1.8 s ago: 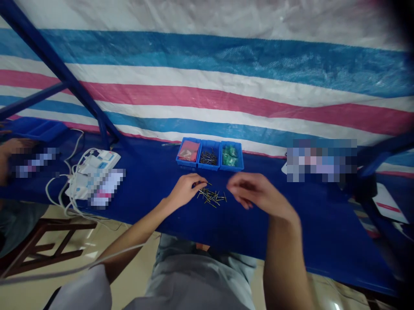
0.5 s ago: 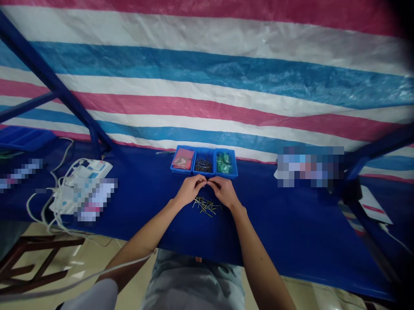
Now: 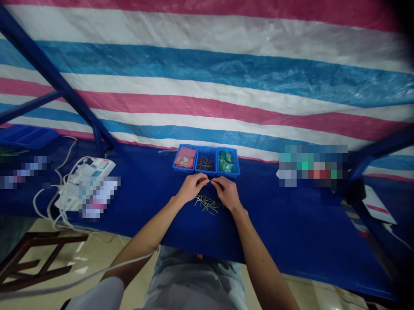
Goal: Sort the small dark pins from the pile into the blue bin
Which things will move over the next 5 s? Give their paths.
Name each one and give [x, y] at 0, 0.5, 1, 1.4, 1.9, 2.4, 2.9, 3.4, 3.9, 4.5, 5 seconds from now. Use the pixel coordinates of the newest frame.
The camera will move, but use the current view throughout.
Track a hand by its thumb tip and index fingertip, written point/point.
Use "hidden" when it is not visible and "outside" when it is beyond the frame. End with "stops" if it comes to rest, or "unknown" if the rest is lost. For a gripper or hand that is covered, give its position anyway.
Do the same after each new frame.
right hand: [214, 181]/[209, 181] [213, 182]/[209, 180] [212, 182]/[207, 182] [213, 182]/[208, 183] [213, 182]/[213, 189] [212, 183]/[211, 177] [212, 182]/[207, 179] [211, 183]/[206, 179] [212, 183]/[207, 181] [212, 182]/[212, 189] [213, 183]/[209, 182]

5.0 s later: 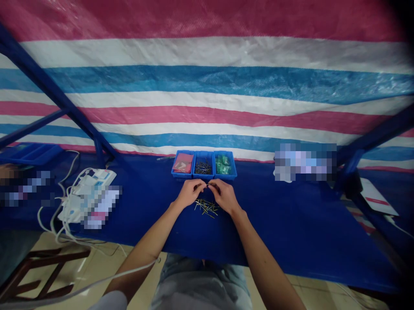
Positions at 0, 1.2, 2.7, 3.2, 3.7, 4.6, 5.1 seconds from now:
right hand: [211, 186]/[208, 185] [210, 186]/[205, 184] [211, 185]/[210, 190] [211, 185]/[207, 185] [208, 186]/[206, 182] [211, 184]/[212, 192] [212, 184]/[211, 185]

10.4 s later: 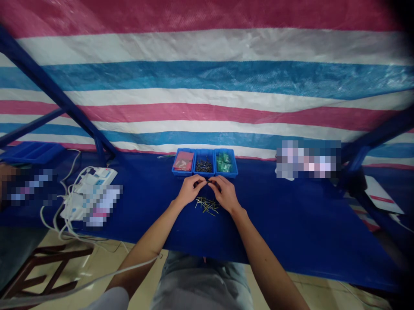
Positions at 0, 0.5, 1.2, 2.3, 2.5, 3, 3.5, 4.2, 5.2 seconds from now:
right hand: [211, 183]/[208, 181] [212, 182]/[209, 184] [212, 182]/[208, 183] [211, 184]/[205, 181] [211, 184]/[205, 181] [211, 183]/[208, 185] [212, 182]/[213, 190] [212, 180]/[218, 192] [213, 183]/[211, 183]

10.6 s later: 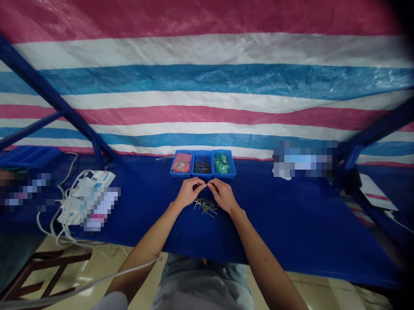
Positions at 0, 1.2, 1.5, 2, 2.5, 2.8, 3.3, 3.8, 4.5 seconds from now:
right hand: [209, 185]/[208, 187] [210, 183]/[215, 193] [210, 183]/[211, 190] [210, 184]/[207, 186] [208, 185]/[208, 184] [211, 184]/[207, 186] [211, 183]/[209, 188] [212, 180]/[215, 192] [210, 183]/[209, 186]

